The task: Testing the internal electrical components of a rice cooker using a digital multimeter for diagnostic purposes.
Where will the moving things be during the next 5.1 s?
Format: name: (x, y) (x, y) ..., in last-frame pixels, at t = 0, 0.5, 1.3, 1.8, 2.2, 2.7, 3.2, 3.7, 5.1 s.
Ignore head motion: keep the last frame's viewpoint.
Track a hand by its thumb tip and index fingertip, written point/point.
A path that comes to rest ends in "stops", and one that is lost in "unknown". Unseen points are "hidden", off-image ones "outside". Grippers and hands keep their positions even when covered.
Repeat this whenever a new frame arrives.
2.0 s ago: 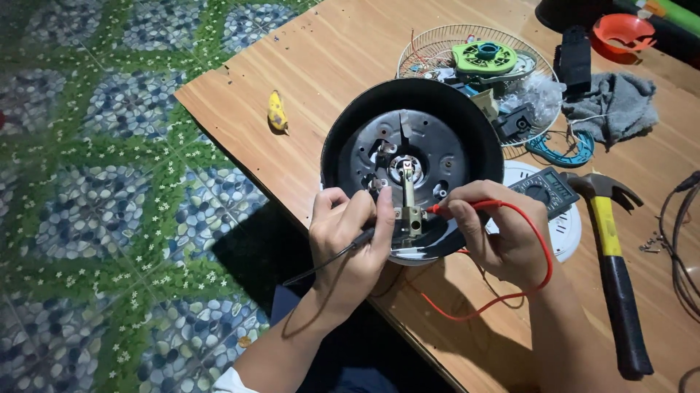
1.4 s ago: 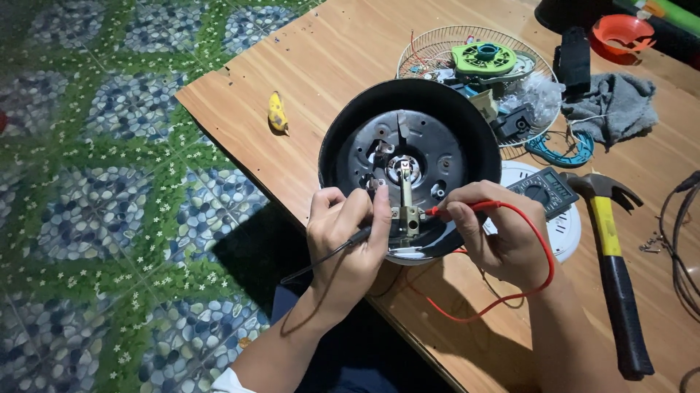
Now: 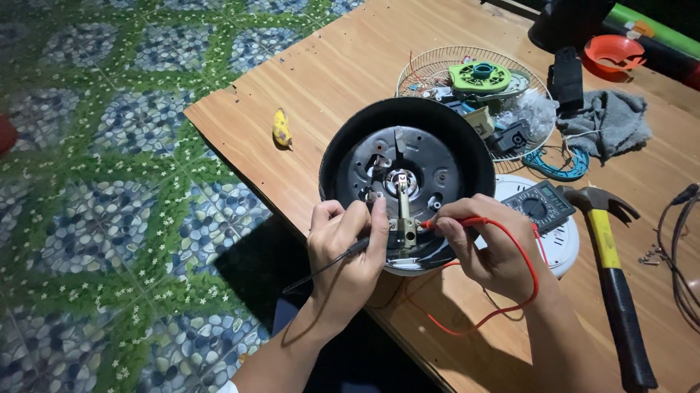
red multimeter probe: (435, 224) (436, 225) (435, 224) (434, 226) (435, 226) (435, 225) (435, 226) (434, 226) (459, 206)
black multimeter probe: (360, 246) (359, 248) (359, 247) (359, 247) (359, 247) (362, 245) (360, 245) (358, 246) (342, 229)
left hand: (385, 201)/(378, 240) (386, 200)/(377, 241) (386, 204)/(378, 238) (385, 209)/(381, 231) (385, 208)/(381, 233) (386, 199)/(378, 242) (384, 200)/(377, 241) (382, 201)/(375, 240) (364, 176)/(360, 219)
right hand: (450, 224)/(430, 216) (450, 225)/(430, 217) (447, 223)/(433, 220) (442, 222)/(438, 221) (443, 222)/(439, 222) (447, 225)/(428, 216) (447, 225)/(430, 217) (447, 224)/(429, 216) (473, 200)/(457, 200)

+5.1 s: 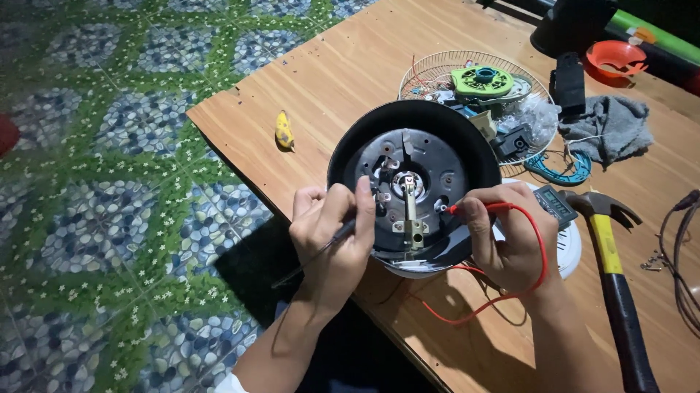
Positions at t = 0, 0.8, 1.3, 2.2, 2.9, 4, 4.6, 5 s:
red multimeter probe: (462, 209) (460, 208) (460, 207) (459, 208) (459, 207) (474, 183) stops
black multimeter probe: (346, 230) (340, 225) (349, 226) (350, 225) (350, 224) (367, 235) stops
left hand: (367, 178)/(363, 221) (363, 175)/(362, 221) (375, 173)/(369, 215) (375, 175)/(370, 216) (374, 174)/(368, 216) (391, 196)/(385, 222) (388, 195)/(382, 225) (385, 195)/(380, 228)
right hand: (476, 203)/(459, 202) (471, 203)/(456, 201) (472, 201)/(457, 200) (471, 201)/(457, 202) (475, 202)/(462, 201) (489, 181)/(487, 180) stops

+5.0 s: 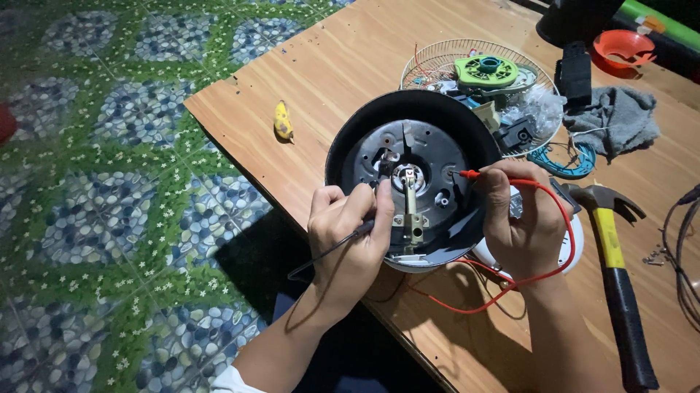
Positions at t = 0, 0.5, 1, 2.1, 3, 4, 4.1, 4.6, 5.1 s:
red multimeter probe: (476, 175) (476, 174) (475, 175) (475, 176) (476, 176) (476, 176) (475, 176) (481, 176) (468, 198)
black multimeter probe: (364, 228) (365, 229) (367, 229) (365, 230) (365, 231) (365, 231) (365, 231) (356, 231) (342, 224)
left hand: (388, 187)/(383, 220) (387, 188)/(382, 220) (393, 184)/(383, 224) (392, 183)/(384, 225) (393, 185)/(383, 225) (393, 184)/(383, 226) (392, 184)/(384, 226) (384, 184)/(377, 224) (366, 176)/(361, 210)
right hand: (492, 173)/(491, 171) (490, 173)/(488, 170) (495, 175)/(486, 165) (495, 176)/(487, 167) (495, 177)/(485, 168) (495, 178)/(486, 166) (495, 177)/(485, 167) (503, 179)/(491, 174) (487, 191)/(483, 195)

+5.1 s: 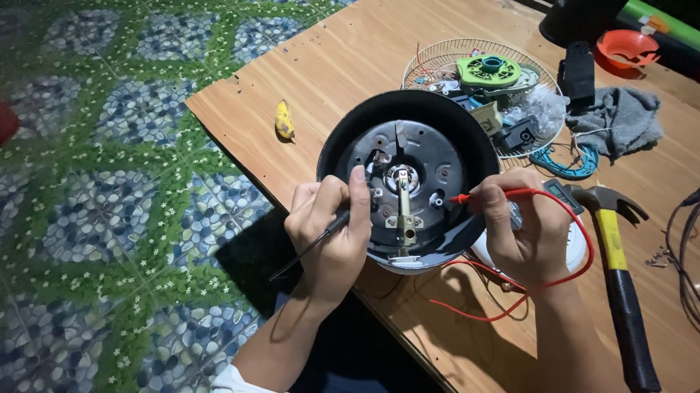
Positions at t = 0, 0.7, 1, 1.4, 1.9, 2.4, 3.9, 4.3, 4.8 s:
red multimeter probe: (466, 198) (461, 200) (459, 199) (459, 200) (468, 188) (470, 178) (470, 173) stops
black multimeter probe: (338, 224) (338, 222) (338, 221) (338, 221) (339, 233) (360, 237) stops
left hand: (362, 176)/(357, 210) (361, 174)/(357, 209) (360, 169)/(357, 215) (360, 168)/(358, 212) (365, 181)/(361, 222) (384, 193)/(380, 220) (385, 198)/(378, 226) (388, 200)/(381, 230) (390, 200)/(385, 225)
right hand: (485, 190)/(481, 194) (478, 194)/(474, 196) (486, 193)/(468, 190) (487, 194)/(469, 191) (494, 189)/(479, 185) (486, 177)/(483, 176) (486, 177)/(483, 173) stops

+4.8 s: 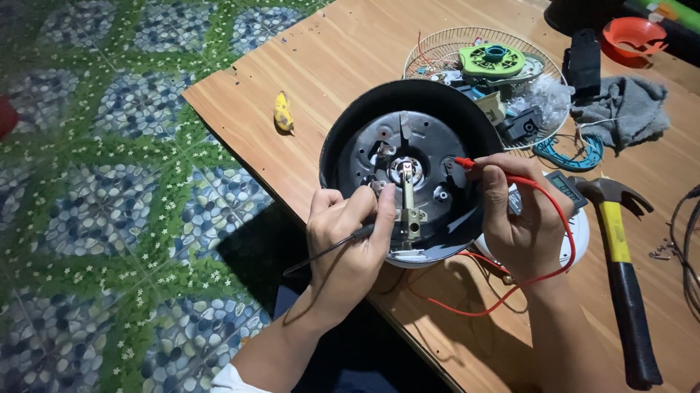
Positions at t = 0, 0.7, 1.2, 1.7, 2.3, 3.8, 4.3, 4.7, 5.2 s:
red multimeter probe: (470, 164) (471, 170) (471, 171) (466, 191) (463, 194) (460, 196) (461, 196) (468, 197) (453, 189)
black multimeter probe: (362, 233) (364, 233) (362, 233) (329, 224) (332, 169) (336, 170) (338, 169) (340, 189) (354, 215)
left hand: (392, 193)/(387, 218) (392, 193)/(386, 220) (392, 194)/(386, 221) (361, 173)/(358, 208) (365, 134)/(356, 161) (370, 132)/(357, 164) (370, 129)/(358, 166) (384, 136)/(372, 189) (388, 165)/(375, 218)
right hand: (489, 169)/(483, 162) (487, 169)/(485, 167) (486, 170)/(484, 168) (488, 180)/(482, 182) (488, 184)/(480, 186) (482, 187)/(478, 188) (485, 189)/(474, 190) (495, 189)/(475, 189) (468, 189)/(456, 189)

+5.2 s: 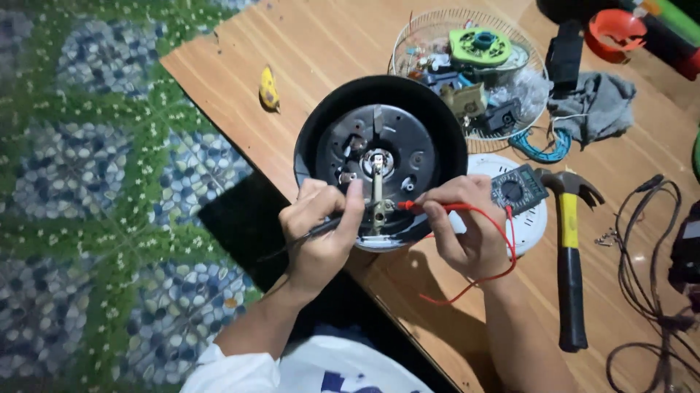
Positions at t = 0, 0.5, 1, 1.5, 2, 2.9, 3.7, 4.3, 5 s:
black multimeter probe: (327, 226) (319, 227) (316, 224) (317, 226) (315, 227) (317, 227) (307, 221) (315, 225) (313, 226)
left hand: (359, 185)/(345, 229) (352, 182)/(333, 229) (350, 184)/(329, 226) (347, 184)/(327, 229) (349, 186)/(330, 231) (350, 185)/(331, 231) (343, 181)/(332, 227) (349, 183)/(331, 227) (347, 186)/(330, 230)

